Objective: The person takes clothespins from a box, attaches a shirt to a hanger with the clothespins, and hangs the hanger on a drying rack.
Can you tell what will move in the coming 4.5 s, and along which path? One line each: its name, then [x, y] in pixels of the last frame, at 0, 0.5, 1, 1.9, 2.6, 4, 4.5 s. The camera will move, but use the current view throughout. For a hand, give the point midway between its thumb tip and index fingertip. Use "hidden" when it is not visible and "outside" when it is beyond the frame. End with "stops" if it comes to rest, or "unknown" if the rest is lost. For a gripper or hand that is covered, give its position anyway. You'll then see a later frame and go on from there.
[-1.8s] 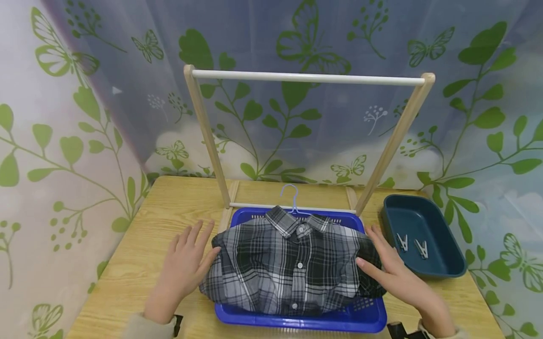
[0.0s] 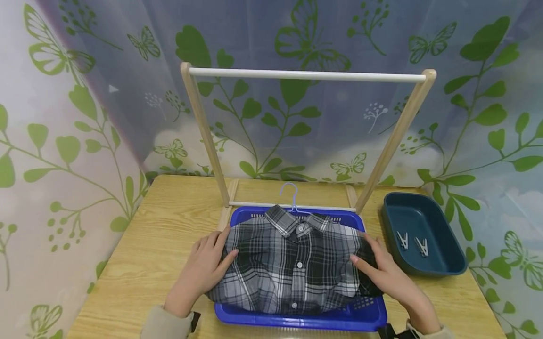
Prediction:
gray plaid shirt: [295, 263] [295, 263] [297, 262] [302, 257] [306, 253] [304, 256] [303, 250]
light blue hanger: [294, 206] [294, 206] [293, 206] [304, 191] [310, 181] [319, 199] [314, 188]
left hand: [236, 235] [236, 233] [235, 229] [230, 221] [227, 219] [219, 219] [214, 213]
right hand: [353, 240] [360, 238] [370, 235] [373, 229] [380, 230] [392, 224] [395, 224]

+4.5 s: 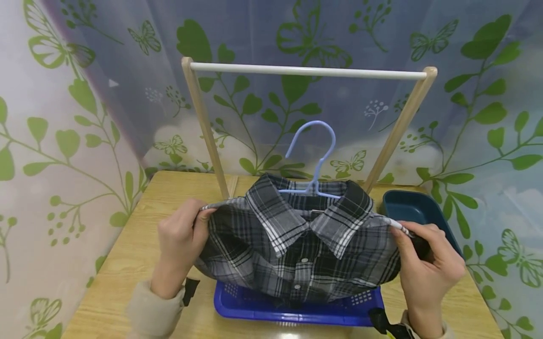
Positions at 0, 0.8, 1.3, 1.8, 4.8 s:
right hand: [394, 220] [415, 227] [439, 234] [451, 227] unknown

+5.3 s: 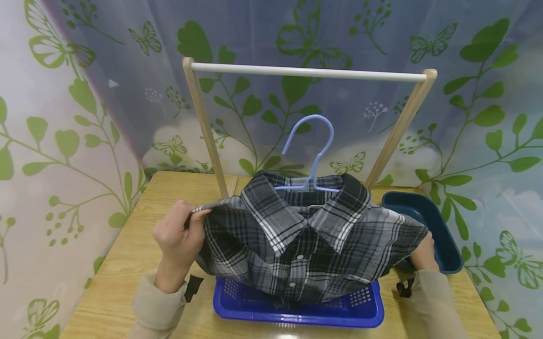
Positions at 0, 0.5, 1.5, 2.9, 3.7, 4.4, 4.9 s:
light gray clothespin: hidden hidden [422, 220] [451, 224] [447, 227] [419, 214] [396, 203]

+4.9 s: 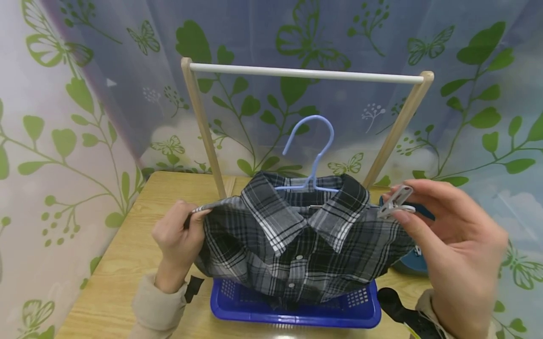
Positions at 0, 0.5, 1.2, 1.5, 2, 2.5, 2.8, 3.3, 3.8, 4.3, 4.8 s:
gray plaid shirt: [300, 246] [300, 246] [299, 247] [297, 249] [284, 260] [332, 238] [329, 238] [324, 241] [321, 240] stops
light blue hanger: [311, 181] [311, 181] [318, 161] [327, 147] [318, 160] [314, 180] stops
light gray clothespin: [395, 203] [373, 192] [316, 187] [291, 183] [249, 180] [222, 180] [212, 182] [209, 188] stops
right hand: [399, 199] [379, 190] [321, 183] [293, 179] [249, 179] [220, 183] [210, 185] stops

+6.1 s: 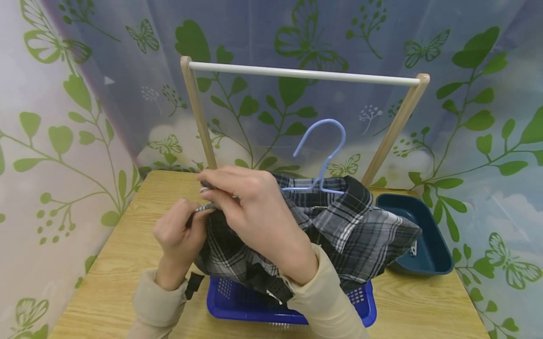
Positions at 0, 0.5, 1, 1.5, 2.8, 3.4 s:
gray plaid shirt: [324, 238] [325, 239] [333, 240] [283, 256] [299, 243] [299, 244]
right hand: [202, 185] [204, 183] [219, 179] [260, 200] [366, 249] [420, 237]

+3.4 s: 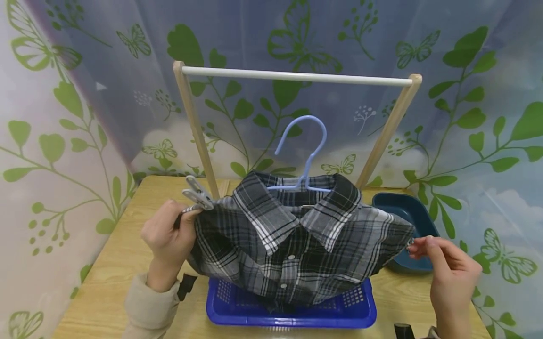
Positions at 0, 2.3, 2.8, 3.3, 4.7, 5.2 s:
light gray clothespin: [410, 244] hidden hidden hidden [422, 191] [422, 185]

